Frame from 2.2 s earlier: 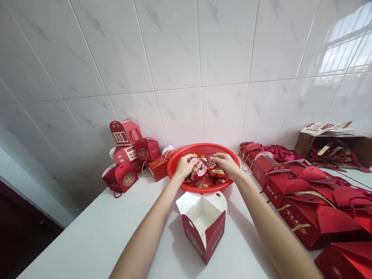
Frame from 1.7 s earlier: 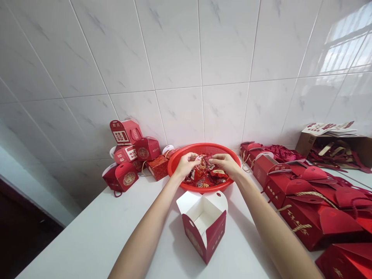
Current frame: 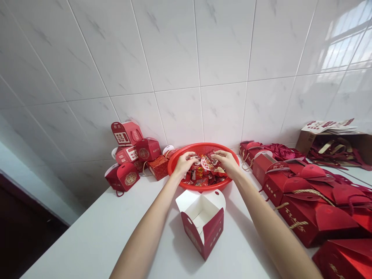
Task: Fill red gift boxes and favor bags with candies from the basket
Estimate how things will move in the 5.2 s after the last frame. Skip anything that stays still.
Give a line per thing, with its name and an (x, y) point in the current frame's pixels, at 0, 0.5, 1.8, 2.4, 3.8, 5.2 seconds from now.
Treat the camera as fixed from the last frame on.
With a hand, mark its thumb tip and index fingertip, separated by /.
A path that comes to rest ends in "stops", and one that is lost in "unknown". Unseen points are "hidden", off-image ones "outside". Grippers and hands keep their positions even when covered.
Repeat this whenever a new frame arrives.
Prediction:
red gift box with white interior: (202, 225) (202, 225) (202, 225) (202, 225) (202, 225) (203, 233)
handful of red and white wrapped candies: (212, 165) (213, 166) (216, 163) (217, 162) (200, 224) hidden
left hand: (197, 160)/(197, 154) (187, 167)/(191, 165) (196, 177)/(200, 174) (198, 175)/(204, 170) (186, 213)/(187, 205) (196, 232)/(202, 210)
right hand: (210, 156)/(212, 156) (211, 155)/(213, 155) (218, 149)/(218, 151) (217, 149)/(217, 151) (198, 196)/(196, 199) unknown

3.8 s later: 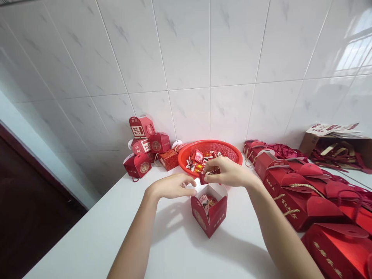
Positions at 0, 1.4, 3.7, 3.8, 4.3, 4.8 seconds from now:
left hand: (197, 193)/(196, 189) (204, 209)/(209, 194) (200, 194)/(199, 187) (201, 195)/(199, 187) (183, 160)/(183, 156) (146, 164)/(147, 160)

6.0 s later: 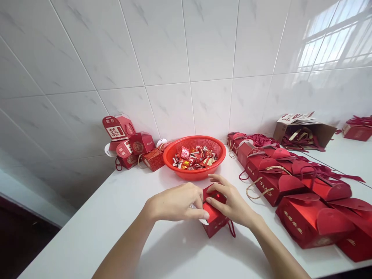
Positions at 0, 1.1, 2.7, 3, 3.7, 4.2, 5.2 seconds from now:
red gift box with gold emblem and cord handles: (214, 212) (209, 214) (208, 198) stops
bunch of red candy packets: hidden hidden hidden hidden (202, 154) (205, 150) (207, 147)
left hand: (205, 213)/(201, 220) (193, 186)/(201, 187) (191, 170)/(191, 171) (195, 174)/(199, 166) (202, 159)/(200, 143) (195, 174)/(201, 173) (193, 153)/(197, 146)
right hand: (208, 198)/(207, 199) (210, 198)/(206, 195) (219, 164)/(216, 162) (208, 150)/(207, 148) (198, 151)/(201, 153) (205, 142)/(204, 143) (208, 141)/(207, 140)

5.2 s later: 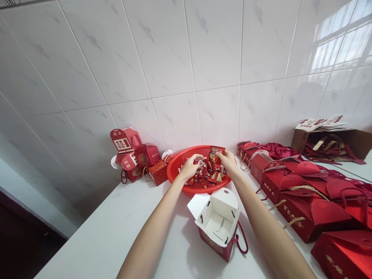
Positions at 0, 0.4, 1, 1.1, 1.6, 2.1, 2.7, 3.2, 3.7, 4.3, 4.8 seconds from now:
left hand: (199, 166)/(204, 158) (203, 159)/(203, 152) (202, 186)/(209, 180) (201, 187)/(205, 182) (193, 169)/(195, 161) (194, 171)/(195, 170) (197, 180)/(195, 180) unknown

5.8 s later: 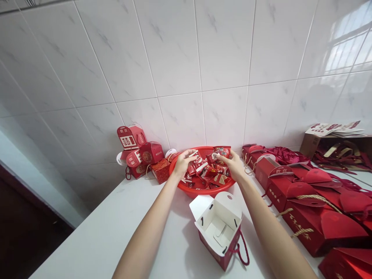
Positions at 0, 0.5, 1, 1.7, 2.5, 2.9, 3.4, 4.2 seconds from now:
red gift box with gold emblem and cord handles: (220, 232) (220, 232) (220, 232) (218, 235) (217, 235) (217, 236) (214, 233) (209, 229)
bunch of red candy packets: (220, 157) (219, 156) (212, 179) (211, 228) hidden hidden hidden hidden
red candy packet with white oval label: (195, 164) (219, 233) (219, 233) hidden hidden hidden hidden hidden
left hand: (198, 157)/(197, 153) (202, 190)/(204, 188) (197, 211)/(201, 208) (193, 234)/(195, 217) (212, 248)/(205, 242) (217, 236)/(213, 217) (213, 232)/(198, 226) (209, 230)/(200, 220)
right hand: (216, 155)/(218, 151) (215, 156)/(217, 154) (205, 187)/(209, 183) (220, 207)/(213, 194) (223, 220)/(221, 196) (219, 232)/(219, 217) (226, 211)/(231, 214) (215, 216)/(221, 205)

